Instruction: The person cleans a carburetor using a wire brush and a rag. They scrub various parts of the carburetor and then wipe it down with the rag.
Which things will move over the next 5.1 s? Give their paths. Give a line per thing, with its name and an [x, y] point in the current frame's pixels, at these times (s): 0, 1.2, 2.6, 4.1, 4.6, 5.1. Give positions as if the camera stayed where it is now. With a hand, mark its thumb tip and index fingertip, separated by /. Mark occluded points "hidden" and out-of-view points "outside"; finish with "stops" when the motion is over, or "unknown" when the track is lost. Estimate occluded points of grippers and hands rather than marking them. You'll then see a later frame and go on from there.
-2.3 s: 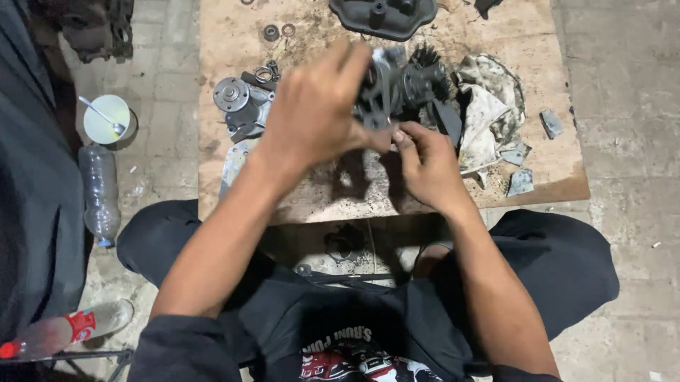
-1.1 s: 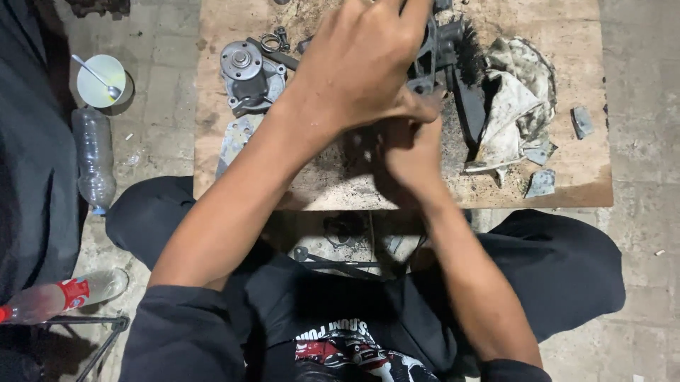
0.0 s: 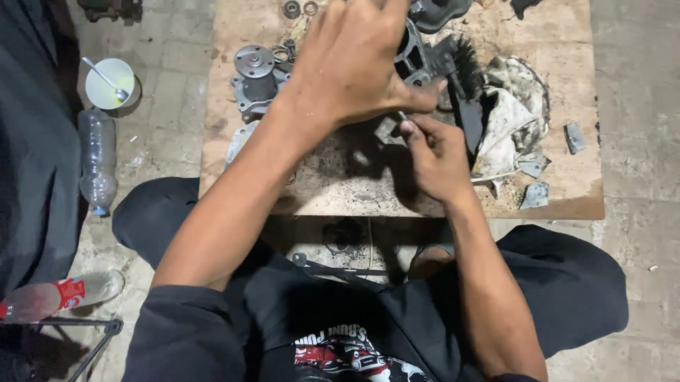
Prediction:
gray metal carburetor housing: [414, 66] [408, 78] [387, 95] [395, 96] [396, 80] [383, 101]
thin metal scraping tool: [408, 121] [430, 145] [452, 111] [458, 101] [453, 117] [451, 155]
left hand: [437, 92]/outside [367, 117]/[392, 50] [355, 155]/[346, 110] [357, 156]/[349, 113] [369, 92]/[359, 62] [335, 62]/[325, 60]
right hand: [407, 129]/[396, 126] [441, 156]/[436, 152] [445, 120]/[439, 94] [474, 129]/[465, 108] [468, 141]/[460, 125] [443, 158]/[441, 147]

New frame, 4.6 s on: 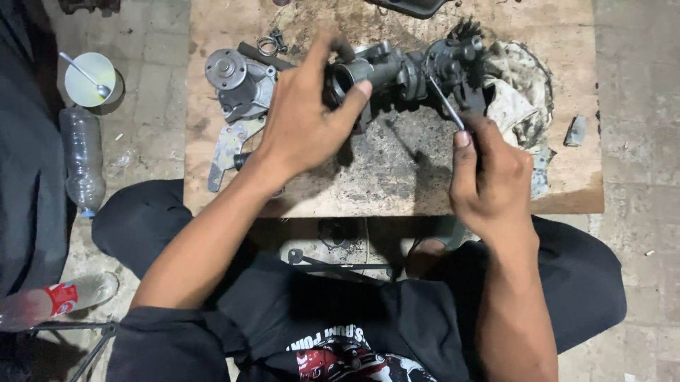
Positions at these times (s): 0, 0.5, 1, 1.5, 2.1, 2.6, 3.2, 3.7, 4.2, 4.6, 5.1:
gray metal carburetor housing: [389, 72] [377, 92] [364, 89] [356, 119] [357, 118] [359, 119] [356, 112] [357, 109] [351, 106] stops
thin metal scraping tool: [450, 110] [449, 151] [431, 133] [431, 137] [466, 130] [429, 138] [421, 150] [425, 134] [433, 121] [437, 129] [432, 126]
left hand: [361, 86]/[349, 53] [323, 53]/[314, 49] [314, 58]/[316, 64] [317, 105]/[293, 80] [330, 120]/[300, 96] [337, 133]/[301, 95] [346, 135]/[316, 100] [349, 139]/[315, 99] [348, 134]/[317, 101] [347, 137]/[318, 99] [349, 133]/[323, 104]
right hand: [467, 136]/[458, 118] [441, 154]/[439, 142] [430, 142]/[428, 130] [416, 131]/[415, 129] [448, 124]/[445, 131] [415, 137]/[413, 130] [407, 143]/[401, 140] [409, 131]/[404, 134] [415, 121]/[410, 127] [418, 122]/[409, 122] [421, 126]/[409, 130]

